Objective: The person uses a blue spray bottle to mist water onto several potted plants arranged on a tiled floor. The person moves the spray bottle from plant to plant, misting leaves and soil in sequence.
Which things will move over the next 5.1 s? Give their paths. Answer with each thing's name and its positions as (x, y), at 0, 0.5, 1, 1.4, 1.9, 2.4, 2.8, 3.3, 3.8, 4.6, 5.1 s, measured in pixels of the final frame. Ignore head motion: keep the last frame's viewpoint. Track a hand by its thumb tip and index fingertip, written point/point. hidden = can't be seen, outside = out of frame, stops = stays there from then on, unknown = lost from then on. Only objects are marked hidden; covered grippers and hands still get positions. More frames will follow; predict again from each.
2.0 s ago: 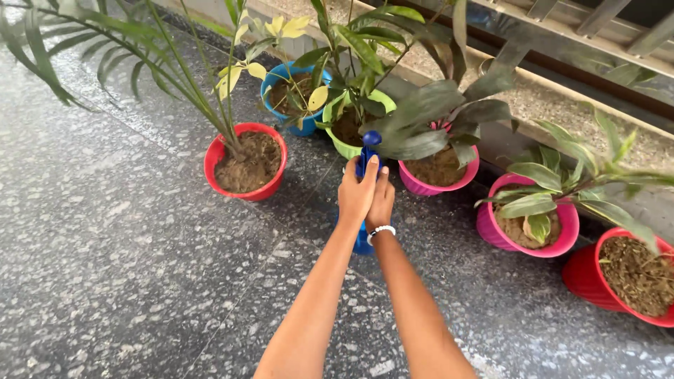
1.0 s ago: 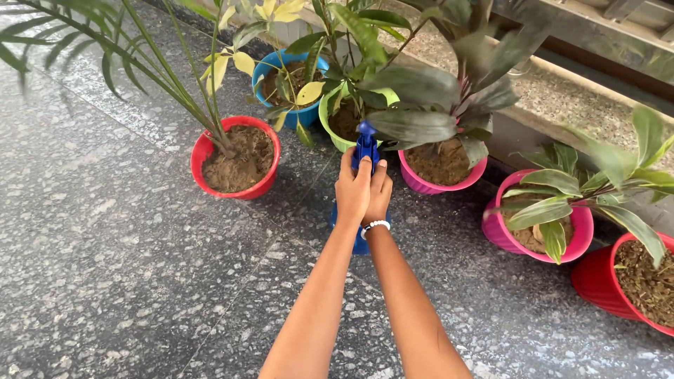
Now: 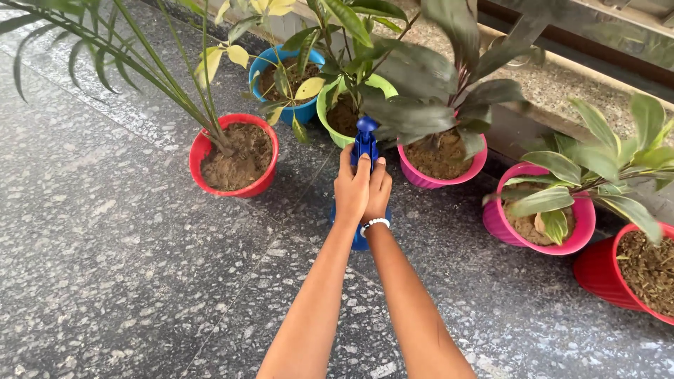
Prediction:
blue spray bottle: (364, 147) (363, 145) (363, 145) (364, 144) (365, 141) (366, 142) (356, 141) (299, 115) (301, 108) (302, 102) (301, 100)
left hand: (364, 156)/(354, 146) (365, 154)/(355, 147) (364, 151)/(354, 145) (366, 149)/(356, 145) (365, 150)/(357, 147) (366, 150)/(357, 147) (359, 149)/(349, 147) (300, 120)/(290, 122) (297, 113)/(293, 107) (300, 108)/(292, 107) (298, 107)/(291, 108)
right hand: (378, 158)/(357, 169) (379, 158)/(358, 166) (380, 157)/(358, 165) (380, 157)/(357, 165) (379, 159)/(357, 169) (381, 159)/(358, 168) (372, 158)/(351, 166) (319, 128)/(299, 149) (319, 117)/(300, 138) (317, 115)/(299, 126) (317, 115)/(297, 125)

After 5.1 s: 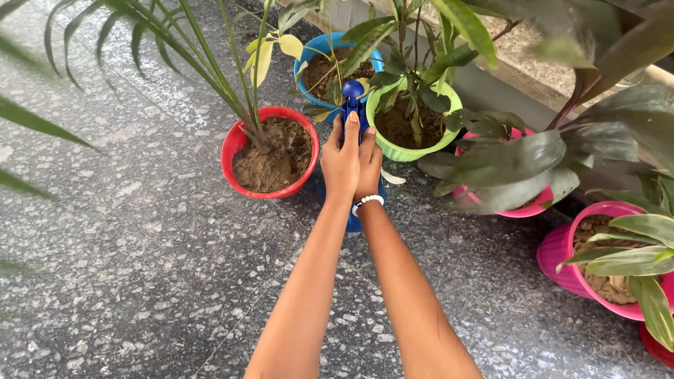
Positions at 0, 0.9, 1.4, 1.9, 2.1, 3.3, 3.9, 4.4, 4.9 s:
blue spray bottle: (354, 111) (353, 111) (356, 118) (327, 166) (300, 179) (283, 205) (285, 206) (284, 201) (285, 196)
left hand: (352, 120)/(340, 117) (352, 119)/(338, 115) (355, 129)/(340, 118) (328, 177)/(310, 160) (301, 192)/(286, 178) (285, 218)/(273, 204) (286, 219)/(270, 201) (286, 216)/(270, 199) (289, 212)/(272, 197)
right hand: (370, 130)/(344, 136) (370, 127)/(346, 144) (374, 131)/(350, 145) (346, 180)/(327, 185) (320, 189)/(301, 202) (287, 220)/(277, 227) (286, 215)/(279, 224) (286, 214)/(277, 222) (291, 210)/(282, 217)

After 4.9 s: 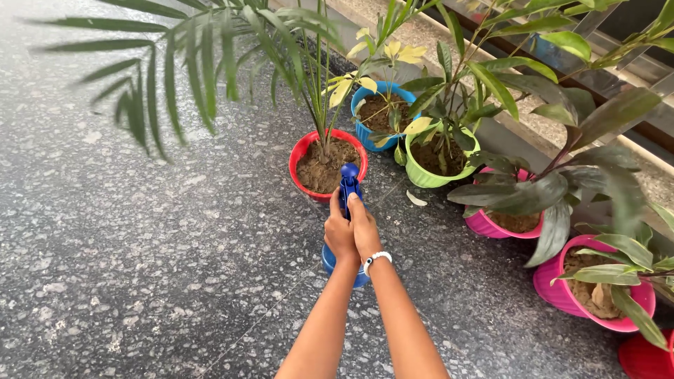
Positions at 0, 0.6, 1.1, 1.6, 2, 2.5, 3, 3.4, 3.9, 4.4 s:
blue spray bottle: (350, 188) (349, 190) (390, 197) (434, 185) (441, 184) stops
left hand: (353, 200)/(338, 189) (350, 201)/(337, 189) (393, 205)/(377, 192) (439, 190)/(422, 183) (442, 191)/(428, 180) stops
right hand: (354, 199)/(342, 206) (356, 198)/(347, 201) (395, 206)/(380, 205) (422, 200)/(423, 195) (426, 198)/(429, 191) stops

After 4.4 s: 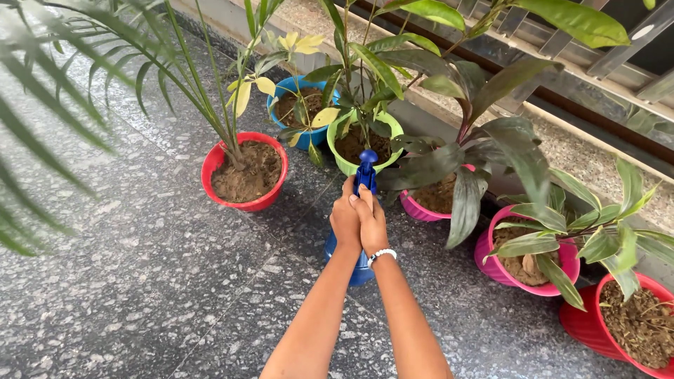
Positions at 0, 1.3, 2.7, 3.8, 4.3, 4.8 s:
blue spray bottle: (364, 178) (386, 198) (442, 230) (441, 230) (443, 232) (446, 232)
left hand: (365, 187)/(354, 177) (385, 207)/(374, 192) (464, 258)/(424, 225) (462, 258)/(424, 223) (463, 259)/(426, 223) (471, 260)/(431, 224)
right hand: (354, 198)/(356, 188) (370, 211)/(376, 205) (449, 238)/(433, 256) (447, 240)/(432, 257) (448, 241)/(433, 256) (454, 242)/(437, 260)

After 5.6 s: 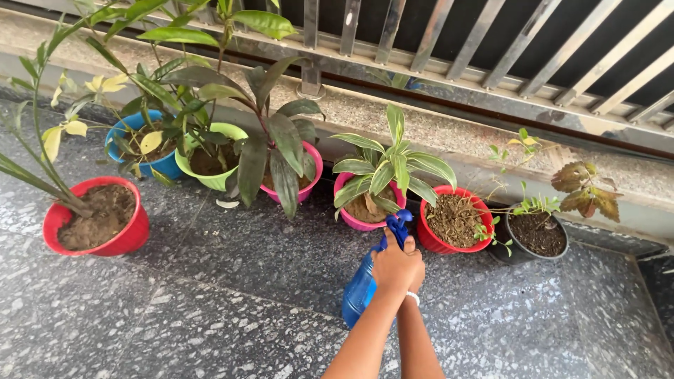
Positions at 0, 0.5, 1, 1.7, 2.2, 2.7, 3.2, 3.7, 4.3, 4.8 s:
right hand: (403, 229)/(384, 223) (403, 238)/(400, 251) (406, 236)/(395, 252) (402, 234)/(392, 250) (406, 235)/(394, 250) (406, 237)/(394, 254) (402, 237)/(389, 255) (403, 236)/(391, 255) stops

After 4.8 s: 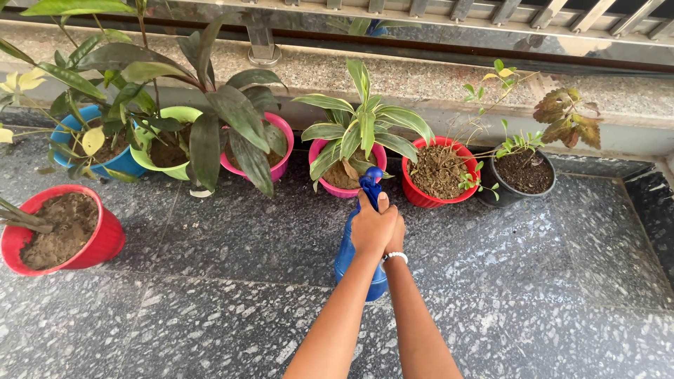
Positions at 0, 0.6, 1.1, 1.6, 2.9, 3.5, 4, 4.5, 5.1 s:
blue spray bottle: (372, 191) (372, 192) (372, 190) (426, 203) (439, 206) stops
left hand: (393, 206)/(357, 189) (393, 207)/(357, 189) (394, 206)/(357, 189) (445, 226)/(409, 197) (453, 228)/(428, 200) stops
right hand: (383, 197)/(377, 219) (382, 197)/(377, 217) (383, 196)/(376, 219) (428, 208)/(424, 234) (440, 213)/(430, 234) (440, 215)/(428, 233) (438, 213)/(430, 232) (438, 211)/(433, 232) (444, 209)/(436, 228)

